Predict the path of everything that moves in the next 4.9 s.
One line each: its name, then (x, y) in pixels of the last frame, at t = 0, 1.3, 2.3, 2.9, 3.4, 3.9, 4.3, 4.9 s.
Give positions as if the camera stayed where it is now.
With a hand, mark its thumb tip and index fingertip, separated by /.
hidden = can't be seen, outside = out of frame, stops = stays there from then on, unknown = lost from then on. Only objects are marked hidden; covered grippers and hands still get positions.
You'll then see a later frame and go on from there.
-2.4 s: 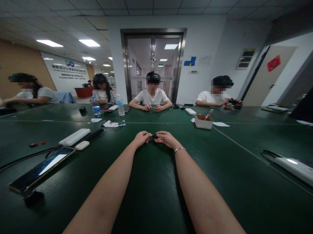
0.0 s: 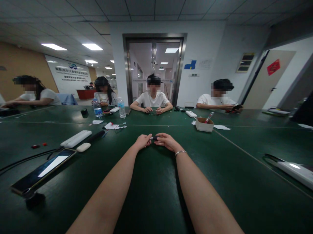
left hand: (152, 134)/(150, 143) (154, 139)/(152, 138) (152, 136)/(152, 138) (151, 136)/(150, 140) (153, 138)/(152, 138) stops

